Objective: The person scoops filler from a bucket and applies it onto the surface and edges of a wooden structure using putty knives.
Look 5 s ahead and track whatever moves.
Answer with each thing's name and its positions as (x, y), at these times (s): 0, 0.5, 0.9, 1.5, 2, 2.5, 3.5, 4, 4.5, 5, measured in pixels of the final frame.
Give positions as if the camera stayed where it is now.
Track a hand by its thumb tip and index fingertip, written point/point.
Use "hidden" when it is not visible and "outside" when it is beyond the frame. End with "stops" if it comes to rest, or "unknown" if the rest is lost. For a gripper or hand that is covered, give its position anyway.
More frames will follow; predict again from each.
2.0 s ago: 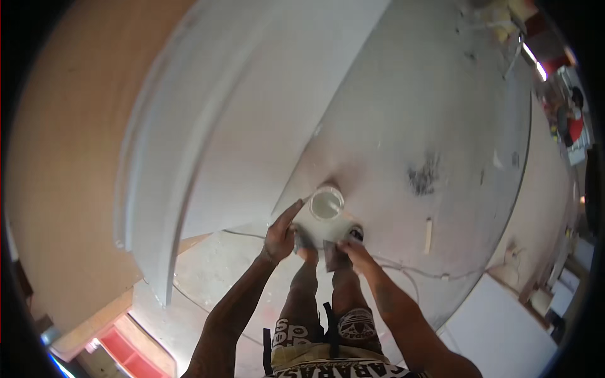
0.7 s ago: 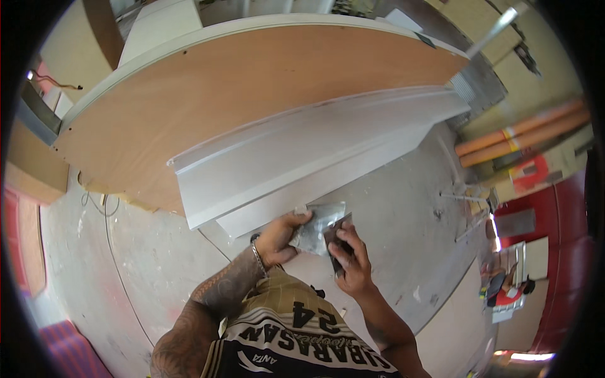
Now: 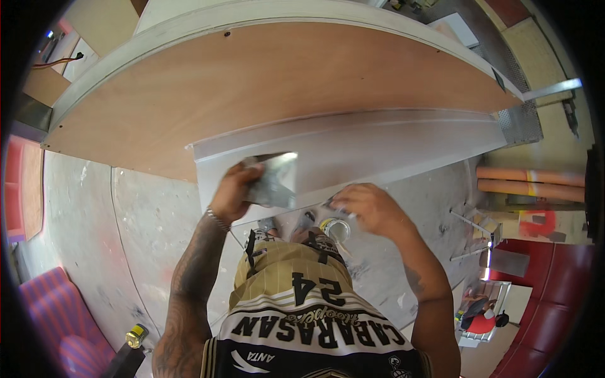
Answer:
metal putty blade: (272, 180) (253, 203) (248, 205) (191, 208) (183, 203) (192, 201) (185, 198) (177, 199) (173, 207) (182, 211)
metal putty blade: (338, 204) (360, 139) (386, 130) (349, 129) (279, 142) (218, 167) (339, 126) (293, 157) (237, 170) (193, 209)
left hand: (262, 170)/(267, 167) (238, 201)/(243, 193) (232, 208)/(238, 198) (175, 207)/(182, 200) (167, 199)/(176, 191) (179, 198)/(186, 192) (171, 195)/(178, 189) (164, 195)/(171, 189) (158, 205)/(165, 198) (170, 206)/(178, 201)
right hand: (356, 208)/(336, 200) (371, 151)/(359, 141) (389, 137)/(384, 129) (347, 135)/(352, 136) (279, 148)/(293, 145) (222, 181)/(221, 171) (340, 130)/(342, 130) (270, 143)/(279, 144) (213, 166)/(222, 163) (199, 238)/(182, 215)

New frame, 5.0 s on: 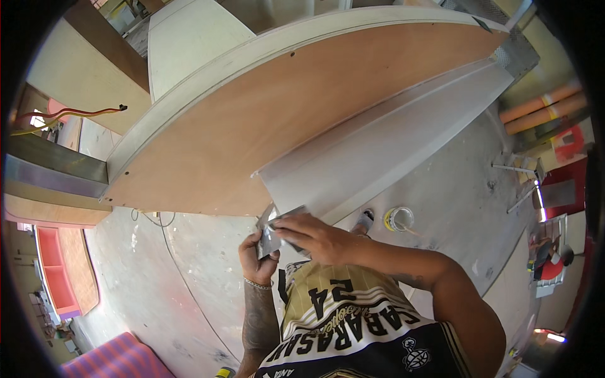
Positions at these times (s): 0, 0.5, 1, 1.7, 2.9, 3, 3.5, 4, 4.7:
metal putty blade: (269, 234) (255, 230) (246, 249) (256, 225) (253, 238) (253, 237) (265, 239) (345, 190) (282, 212)
metal putty blade: (289, 221) (397, 116) (304, 163) (317, 207) (297, 167) (293, 172) (280, 228) (376, 200) (403, 130)
left hand: (256, 233)/(262, 227) (243, 235)/(247, 224) (235, 254)/(237, 247) (244, 227)/(251, 218) (241, 243)/(243, 236) (241, 241)/(243, 235) (255, 238)/(258, 232) (346, 225)/(348, 198) (281, 227)/(273, 213)
right hand: (301, 247)/(281, 229) (395, 123)/(397, 121) (303, 173)/(306, 171) (328, 215)/(312, 206) (294, 175)/(303, 171) (285, 180)/(293, 177) (300, 237)/(271, 228) (386, 184)/(367, 184) (403, 137)/(402, 133)

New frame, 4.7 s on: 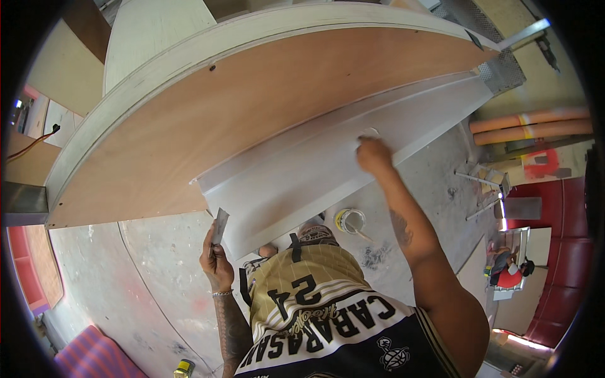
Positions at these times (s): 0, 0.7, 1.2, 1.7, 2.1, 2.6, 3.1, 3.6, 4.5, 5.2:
metal putty blade: (219, 227) (203, 234) (196, 238) (235, 209) (215, 207) (204, 240) (228, 243) (289, 211) (221, 218) (196, 232)
metal putty blade: (364, 140) (341, 140) (260, 189) (240, 238) (392, 128) (286, 167) (227, 228) (316, 209) (394, 135) (258, 206)
left hand: (217, 244)/(210, 226) (198, 249)/(195, 232) (191, 251)/(189, 234) (232, 228)/(236, 214) (198, 208)/(207, 196) (189, 244)/(196, 234) (210, 243)/(215, 236) (286, 235)/(294, 219) (216, 234)/(213, 217) (191, 245)/(189, 229)
right hand: (363, 149)/(363, 143) (347, 147)/(341, 138) (265, 199)/(263, 188) (267, 246)/(236, 236) (392, 136)/(390, 128) (288, 178)/(296, 169) (254, 245)/(222, 229) (329, 203)/(309, 198) (396, 138)/(395, 134) (267, 219)/(263, 202)

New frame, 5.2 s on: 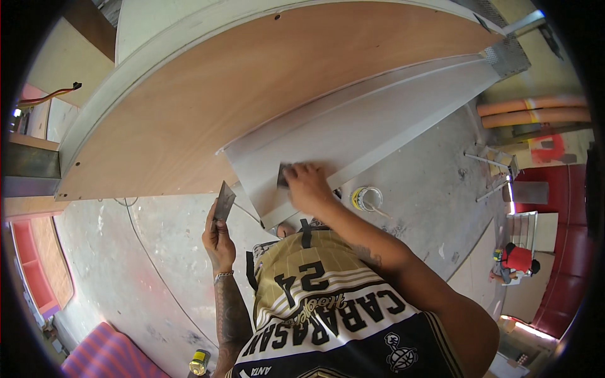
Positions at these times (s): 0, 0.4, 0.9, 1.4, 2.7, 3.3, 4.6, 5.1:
metal putty blade: (223, 203) (222, 206) (226, 209) (261, 215) (262, 190) (241, 202) (291, 209) (355, 161)
metal putty blade: (285, 176) (406, 111) (337, 139) (277, 193) (417, 117) (327, 150) (308, 182) (400, 156)
left hand: (219, 217)/(216, 201) (215, 220)/(223, 223) (218, 222)/(224, 228) (243, 210)/(250, 201) (254, 205)/(253, 189) (235, 215)/(233, 200) (275, 200)/(287, 196) (331, 179)/(359, 163)
right hand: (295, 188)/(290, 171) (409, 118)/(404, 109) (341, 149)/(340, 141) (311, 215)/(285, 193) (418, 121)/(415, 117) (332, 163)/(333, 152) (341, 207)/(321, 187) (409, 155)/(398, 145)

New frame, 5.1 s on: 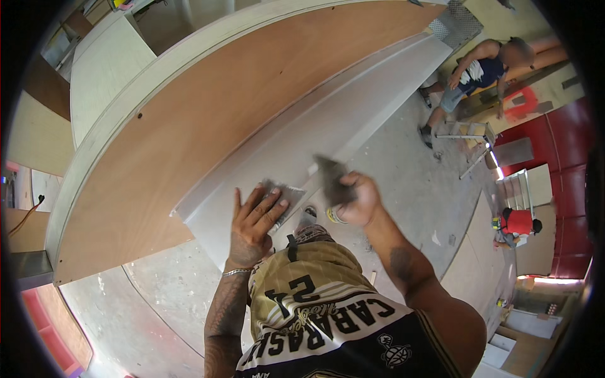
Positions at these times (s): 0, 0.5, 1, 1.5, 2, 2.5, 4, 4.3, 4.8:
metal putty blade: (282, 202) (242, 208) (221, 220) (200, 242) (191, 257) (288, 253) (343, 220) (339, 220) (364, 208)
metal putty blade: (334, 180) (330, 159) (314, 166) (331, 140) (248, 238) (321, 251) (389, 247) (373, 250) (361, 240)
wooden stirring stick: (355, 221) (355, 221) (355, 221) (355, 221) (355, 221) (355, 221) (387, 226) (376, 231) (358, 211)
left hand: (263, 224)/(283, 204) (239, 227)/(239, 206) (218, 239)/(215, 222) (198, 259)/(194, 242) (185, 269)/(189, 267) (285, 262)/(288, 251) (339, 217)/(342, 216) (341, 222)/(341, 224) (357, 217)/(366, 206)
right hand: (343, 177)/(330, 169) (344, 164)/(333, 153) (328, 170)/(317, 162) (336, 148)/(332, 141) (261, 245)/(251, 231) (337, 268)/(319, 266) (392, 239)/(392, 233) (378, 240)/(380, 234) (367, 234)/(360, 234)

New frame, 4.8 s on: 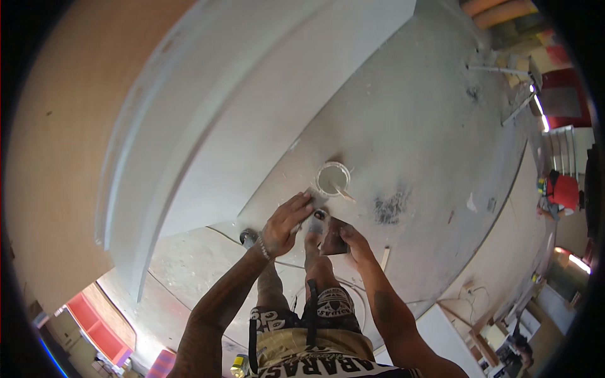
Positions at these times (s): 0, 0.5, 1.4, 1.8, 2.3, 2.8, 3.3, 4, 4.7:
metal putty blade: (308, 204) (232, 331) (117, 289) (108, 271) (110, 271) (124, 285) (128, 297) (102, 281) (132, 296)
metal putty blade: (334, 236) (297, 317) (169, 246) (206, 104) (228, 70) (152, 183) (144, 279) (190, 90) (213, 82)
left hand: (298, 220)/(309, 203) (232, 345)/(238, 346) (133, 300)/(117, 303) (113, 287)/(109, 268) (111, 289)/(111, 269) (125, 301)/(125, 284) (129, 309)/(133, 306) (97, 289)/(99, 273) (127, 303)/(128, 294)
right hand: (341, 228)/(335, 226) (315, 315)/(264, 287) (168, 253)/(160, 220) (217, 122)/(215, 101) (221, 75)/(239, 62) (152, 197)/(161, 179) (157, 288)/(143, 274) (205, 107)/(191, 92) (221, 109)/(213, 89)

